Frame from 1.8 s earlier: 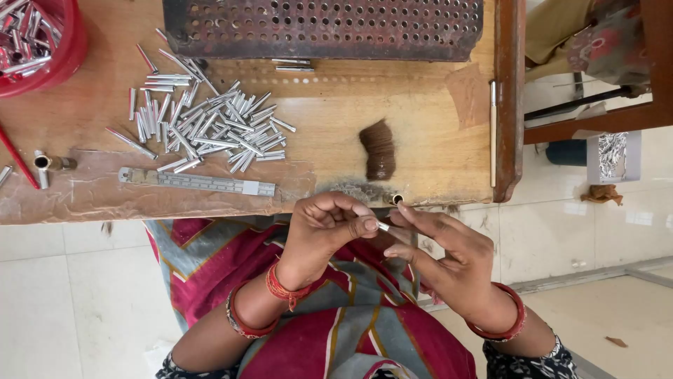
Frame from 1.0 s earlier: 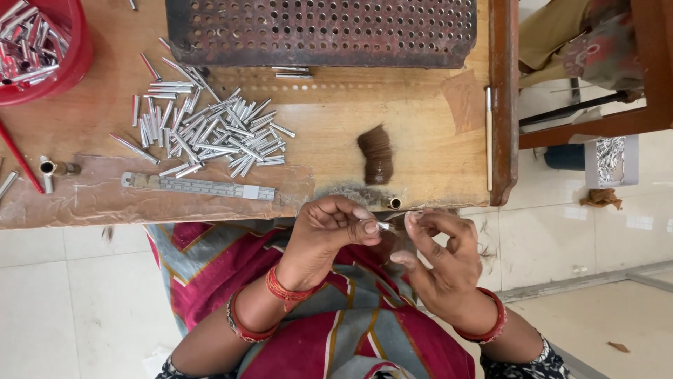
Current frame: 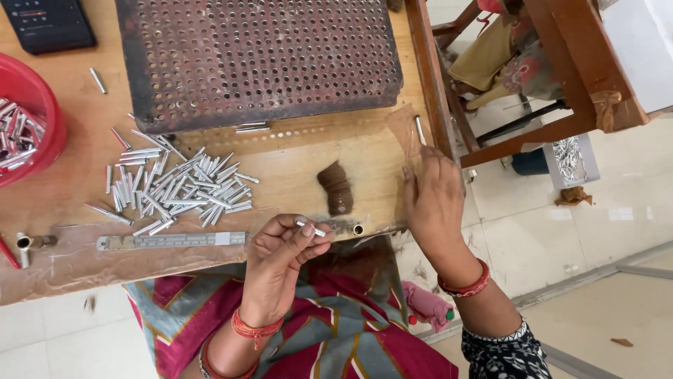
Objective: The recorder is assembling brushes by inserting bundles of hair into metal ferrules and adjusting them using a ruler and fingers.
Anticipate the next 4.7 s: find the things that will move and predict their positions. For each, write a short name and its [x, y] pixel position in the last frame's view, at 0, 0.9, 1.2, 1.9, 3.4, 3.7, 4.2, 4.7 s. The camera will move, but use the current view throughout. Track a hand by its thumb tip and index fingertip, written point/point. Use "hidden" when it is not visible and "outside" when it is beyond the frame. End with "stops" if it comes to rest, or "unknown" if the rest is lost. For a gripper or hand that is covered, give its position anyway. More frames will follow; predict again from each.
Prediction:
silver ferrule with brown bristles: [311, 228] [321, 226] [325, 228] [339, 234] [315, 253] [294, 255] [290, 251] [288, 251]
thin wooden-handled brush: [427, 156] [379, 252] [378, 252] [402, 193] stops
small steel ruler: [171, 241] [171, 241] [171, 241] [171, 241] [169, 239] [189, 241] [206, 246] [207, 247]
left hand: [304, 229]/[308, 225] [316, 231]/[316, 222] [321, 233]/[317, 225] [338, 245]/[331, 237] [242, 263]/[225, 256] [242, 270]/[215, 245] [253, 276]/[238, 250] [254, 275]/[240, 252]
right hand: [405, 174]/[417, 150] [361, 249]/[350, 234] [366, 249]/[354, 234] [346, 240]/[344, 230] [321, 264]/[317, 250] [305, 263]/[294, 251] [304, 261]/[290, 250] [304, 266]/[286, 255]

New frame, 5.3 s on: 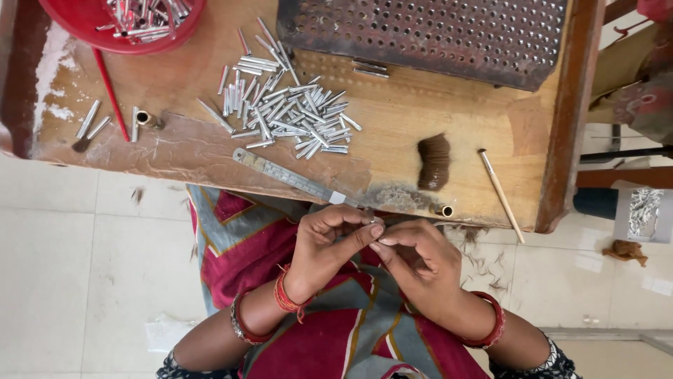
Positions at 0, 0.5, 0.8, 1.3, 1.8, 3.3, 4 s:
silver ferrule with brown bristles: [376, 225] [389, 247] [421, 235] [514, 151] stops
small brass shaping cup: [445, 211] [445, 211] [445, 211] [454, 207] [477, 193] stops
small tuft of brown hair: hidden hidden hidden hidden hidden [436, 206] [434, 221]
left hand: [374, 234]/[374, 226] [397, 256]/[396, 248] [431, 245]/[428, 235] [442, 177]/[448, 147] [439, 183]/[450, 149] [434, 176]/[458, 131] [428, 228]/[424, 215]
right hand: [383, 246]/[391, 237] [407, 243]/[405, 242] [441, 234]/[442, 233] [446, 229]/[464, 196] [458, 218]/[445, 199] [445, 217]/[446, 205] [444, 234]/[445, 224]

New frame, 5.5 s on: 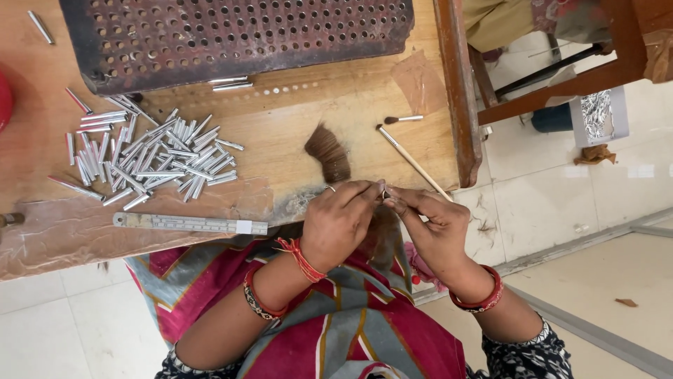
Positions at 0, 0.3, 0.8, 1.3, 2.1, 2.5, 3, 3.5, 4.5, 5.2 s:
small brass shaping cup: [385, 194] [384, 195] [376, 194] [374, 194] stops
small tuft of brown hair: [385, 193] hidden hidden hidden [372, 189] [383, 207] [372, 223] [364, 230] [368, 236] [376, 245]
left hand: [371, 203]/[379, 185] [370, 206]/[378, 188] [368, 212]/[372, 169] [378, 209]/[363, 188] [368, 203]/[363, 189] [372, 223]/[367, 209] [366, 232]/[373, 237] [364, 236]/[364, 237] [242, 198]/[232, 193] [350, 238]/[349, 234]
right hand: [396, 200]/[394, 188] [388, 212]/[396, 180] [383, 205]/[386, 184] [384, 208]/[378, 184] [375, 200]/[374, 184] [395, 209]/[392, 202] [388, 231]/[384, 222] [379, 247]/[373, 220] [385, 238]/[377, 231] [384, 245]/[384, 235]

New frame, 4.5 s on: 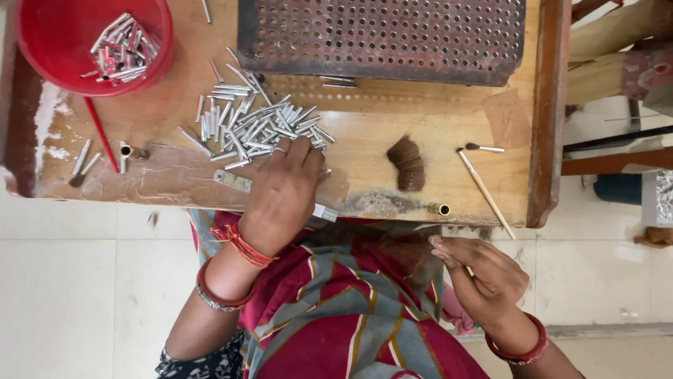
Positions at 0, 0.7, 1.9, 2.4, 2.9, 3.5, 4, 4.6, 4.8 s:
thin wooden-handled brush: [486, 194] [486, 194] [486, 194] [486, 194] [486, 194] [486, 194] [469, 251] [462, 252] [470, 225]
silver metal ferrule: hidden [427, 246] [417, 234] [422, 237] [424, 233] [412, 215] [396, 192] [411, 204] [400, 184]
left hand: [320, 175]/[315, 169] [412, 237]/[411, 233] [405, 232]/[402, 222] [408, 234]/[407, 226] [409, 227]/[410, 225] [409, 221]/[408, 210] [394, 197]/[395, 186] [407, 212]/[405, 201] [400, 198]/[399, 184]
right hand: [445, 247]/[441, 237] [444, 253]/[446, 243] [429, 255]/[446, 210] [445, 254]/[443, 234] [424, 255]/[437, 227] [452, 216]/[456, 208] [446, 236]/[448, 220] [444, 238]/[442, 222] [454, 219]/[453, 207]

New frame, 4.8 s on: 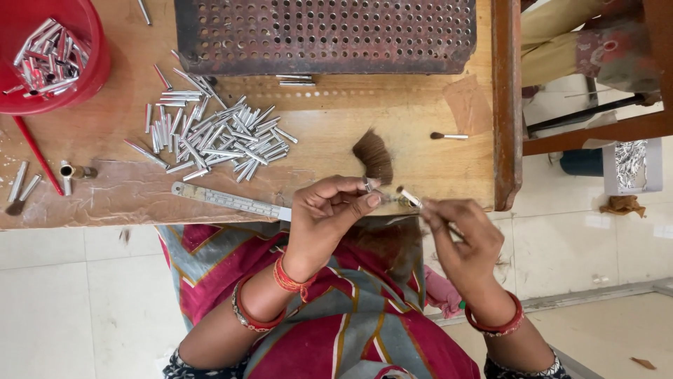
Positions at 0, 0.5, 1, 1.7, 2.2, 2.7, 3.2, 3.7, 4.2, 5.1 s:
thin wooden-handled brush: [442, 221] [457, 179] stops
small tuft of brown hair: hidden hidden hidden hidden [329, 225] [305, 221] [375, 180] [435, 139] stops
silver metal ferrule: [369, 187] [394, 218] [397, 226] [389, 233] [342, 228] [317, 224] [389, 188] [453, 148] stops
left hand: [370, 202]/[368, 187] [389, 233]/[392, 222] [398, 241]/[394, 228] [378, 262]/[386, 253] [286, 228]/[278, 210] [276, 231]/[271, 210] [296, 221]/[286, 206] [376, 174]/[377, 145] [381, 183]/[384, 153] [382, 180]/[382, 143]
right hand: [426, 217]/[423, 205] [403, 229]/[405, 214] [407, 226]/[411, 224] [393, 241]/[396, 237] [351, 237]/[346, 223] [329, 234]/[322, 223] [399, 200]/[397, 184] [409, 211]/[414, 193] [414, 213]/[397, 201] [400, 217]/[393, 206]

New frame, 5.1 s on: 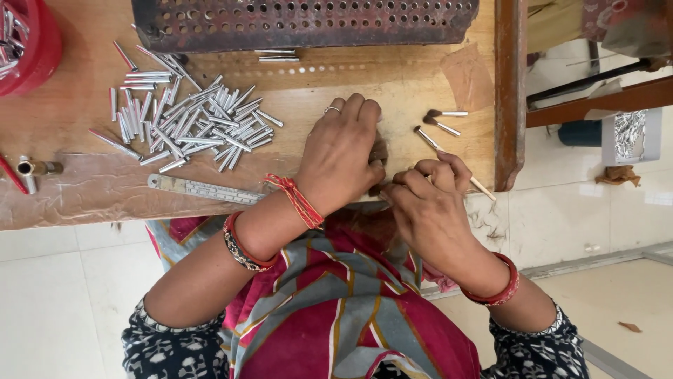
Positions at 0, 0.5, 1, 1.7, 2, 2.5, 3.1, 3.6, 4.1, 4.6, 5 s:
small brass shaping cup: hidden hidden [419, 167] [419, 167] [419, 168] [417, 180] [412, 190] [408, 184] [408, 184] [403, 180] [408, 184]
small tuft of brown hair: [376, 189] [374, 190] [375, 207] [396, 218] [434, 190] [419, 180] hidden hidden hidden [405, 179] [420, 183]
left hand: [372, 163]/[371, 123] [346, 171]/[331, 139] [372, 219]/[364, 205] [389, 222]/[395, 225] [418, 197]/[411, 162] [406, 191]/[413, 175] [401, 198]/[412, 157] [405, 201]/[398, 173] [404, 195]/[397, 179] [399, 193]/[396, 177] [407, 209]/[395, 189]
right hand: [392, 202]/[385, 191] [389, 203]/[380, 186] [388, 218]/[387, 209] [409, 226]/[405, 216] [447, 193]/[448, 189] [430, 190]/[431, 179] [414, 207]/[423, 180] [415, 192]/[415, 173] [411, 195]/[411, 173] [408, 191]/[410, 172] [429, 188]/[427, 181]

